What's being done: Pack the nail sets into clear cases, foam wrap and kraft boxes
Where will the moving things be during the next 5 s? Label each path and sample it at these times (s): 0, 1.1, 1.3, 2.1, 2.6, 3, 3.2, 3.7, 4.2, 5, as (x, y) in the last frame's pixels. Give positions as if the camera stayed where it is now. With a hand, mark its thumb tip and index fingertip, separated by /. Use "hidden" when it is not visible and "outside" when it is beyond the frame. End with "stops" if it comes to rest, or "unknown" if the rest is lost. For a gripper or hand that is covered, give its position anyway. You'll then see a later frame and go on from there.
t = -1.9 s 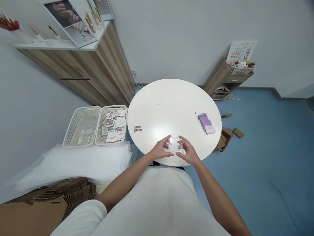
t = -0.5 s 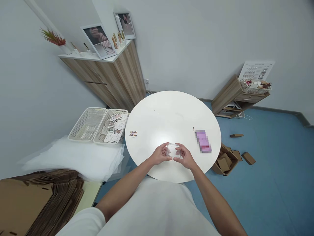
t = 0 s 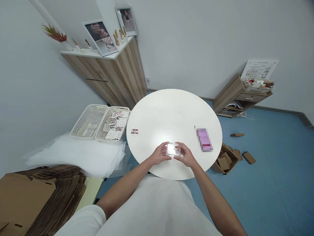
white card of press-on nails: (134, 131) (134, 131) (134, 131) (134, 131) (134, 131) (134, 131) (136, 132) (136, 133) (146, 140) (172, 151)
left hand: (172, 159)/(171, 143) (169, 160)/(166, 150) (169, 161)/(166, 150) (168, 161)/(167, 151) (138, 146)/(138, 140) (132, 137)/(133, 129) (133, 137)/(134, 128) (133, 138)/(135, 129) (143, 145)/(145, 134) (167, 158)/(169, 147)
right hand: (176, 158)/(176, 148) (176, 157)/(177, 150) (175, 157)/(176, 151) (175, 158)/(177, 151) (157, 146)/(158, 142) (141, 139)/(144, 132) (138, 137)/(142, 129) (139, 137)/(141, 130) (149, 146)/(152, 135) (174, 158)/(175, 148)

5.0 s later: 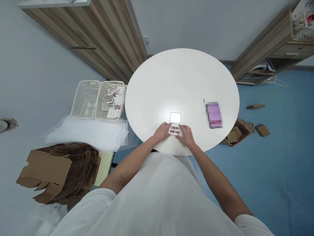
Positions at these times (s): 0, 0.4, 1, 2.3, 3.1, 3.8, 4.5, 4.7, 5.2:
clear plastic hinged case: (175, 124) (175, 124) (175, 124) (156, 130) (152, 136) (157, 132) (166, 133) (164, 133) (156, 129)
white card of press-on nails: (175, 129) (175, 129) (175, 129) (154, 137) (152, 136) (157, 132) (166, 133) (164, 133) (156, 129)
left hand: (170, 135)/(172, 125) (170, 135)/(172, 124) (169, 134)/(169, 127) (148, 137)/(151, 132) (146, 136)/(149, 131) (150, 134)/(153, 130) (161, 139)/(161, 136) (159, 138)/(159, 137) (150, 134)/(150, 129)
right hand: (177, 136)/(179, 125) (177, 136)/(178, 125) (180, 134)/(182, 124) (163, 127)/(164, 124) (159, 136)/(160, 131) (163, 138)/(167, 134) (171, 138)/(173, 135) (168, 138)/(171, 134) (161, 134)/(164, 130)

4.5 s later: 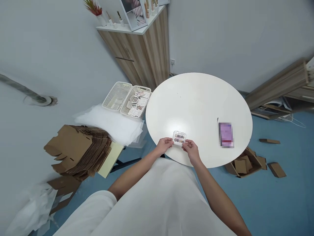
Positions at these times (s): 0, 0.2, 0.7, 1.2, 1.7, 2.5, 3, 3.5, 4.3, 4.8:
clear plastic hinged case: (179, 138) (177, 139) (171, 133) (156, 122) (152, 112) stops
white card of press-on nails: (179, 138) (177, 139) (171, 133) (157, 122) (155, 118) (152, 112) stops
white foam wrap sheet: hidden hidden hidden hidden hidden hidden (105, 123) (103, 124) (108, 122) (152, 124)
left hand: (174, 142)/(173, 141) (172, 142)/(172, 141) (164, 136)/(165, 132) (153, 124)/(154, 121) (149, 114)/(149, 113) (142, 135)/(137, 132) (125, 140)/(122, 137) (127, 141)/(125, 138) (118, 134)/(123, 133) (146, 128)/(141, 119)
right hand: (183, 144)/(185, 142) (181, 143)/(183, 141) (174, 138)/(177, 136) (159, 126)/(163, 124) (153, 117)/(158, 115) (152, 132)/(152, 130) (128, 134)/(129, 132) (125, 130)/(128, 128) (127, 123)/(128, 115) (169, 138)/(171, 135)

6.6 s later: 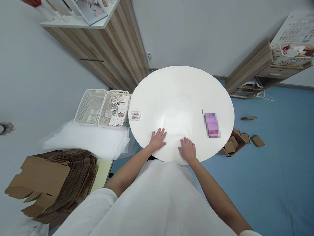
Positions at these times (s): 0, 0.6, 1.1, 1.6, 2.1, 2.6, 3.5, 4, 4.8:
clear plastic hinged case: (135, 116) (135, 116) (136, 117) (145, 119) (175, 136) (176, 137) (173, 142) stops
white card of press-on nails: (135, 116) (135, 116) (136, 117) (145, 119) (175, 136) (176, 138) (173, 142) stops
left hand: (165, 143)/(168, 134) (157, 139)/(156, 128) (136, 124)/(130, 116) (143, 129)/(140, 119) (169, 145)/(170, 135) (171, 148)/(171, 138) (159, 150)/(161, 150) (160, 143)/(161, 140) (165, 150)/(169, 145)
right hand: (181, 147)/(180, 141) (170, 140)/(172, 136) (135, 122)/(139, 117) (145, 126)/(146, 120) (180, 146)/(179, 139) (181, 149)/(180, 142) (170, 156)/(171, 155) (180, 151)/(179, 152) (172, 152)/(173, 148)

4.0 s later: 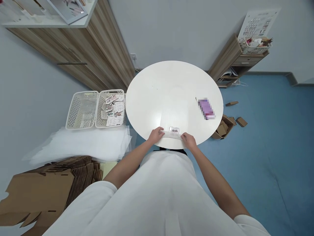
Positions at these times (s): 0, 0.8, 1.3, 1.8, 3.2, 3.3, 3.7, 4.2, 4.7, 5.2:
white foam wrap sheet: (173, 117) (174, 117) (171, 123) (171, 121) (170, 122) stops
left hand: (164, 133)/(164, 131) (169, 139)/(172, 133) (171, 139)/(171, 136) (167, 129)/(167, 126) (167, 131)/(167, 129) (167, 129)/(166, 127) (159, 124)/(158, 124) (169, 130)/(171, 124) (171, 136)/(174, 127) (172, 135)/(173, 124)
right hand: (183, 136)/(182, 138) (176, 139)/(176, 135) (176, 139)/(176, 136) (176, 126)/(176, 126) (173, 131)/(173, 129) (173, 128)/(173, 127) (177, 121)/(176, 120) unknown

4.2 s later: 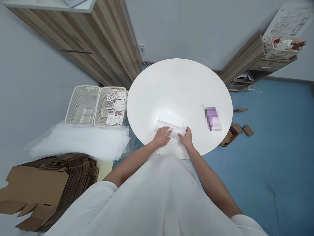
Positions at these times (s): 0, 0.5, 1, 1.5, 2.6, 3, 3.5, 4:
white foam wrap sheet: (172, 127) (172, 127) (169, 126) (169, 127) (167, 129) (167, 130) (167, 131) (167, 141)
left hand: (169, 138)/(173, 131) (171, 144)/(176, 134) (172, 143)/(175, 132) (166, 141)/(163, 130) (166, 139)/(165, 139) (165, 139)/(168, 137) (164, 142)/(168, 133) (162, 148)/(166, 141)

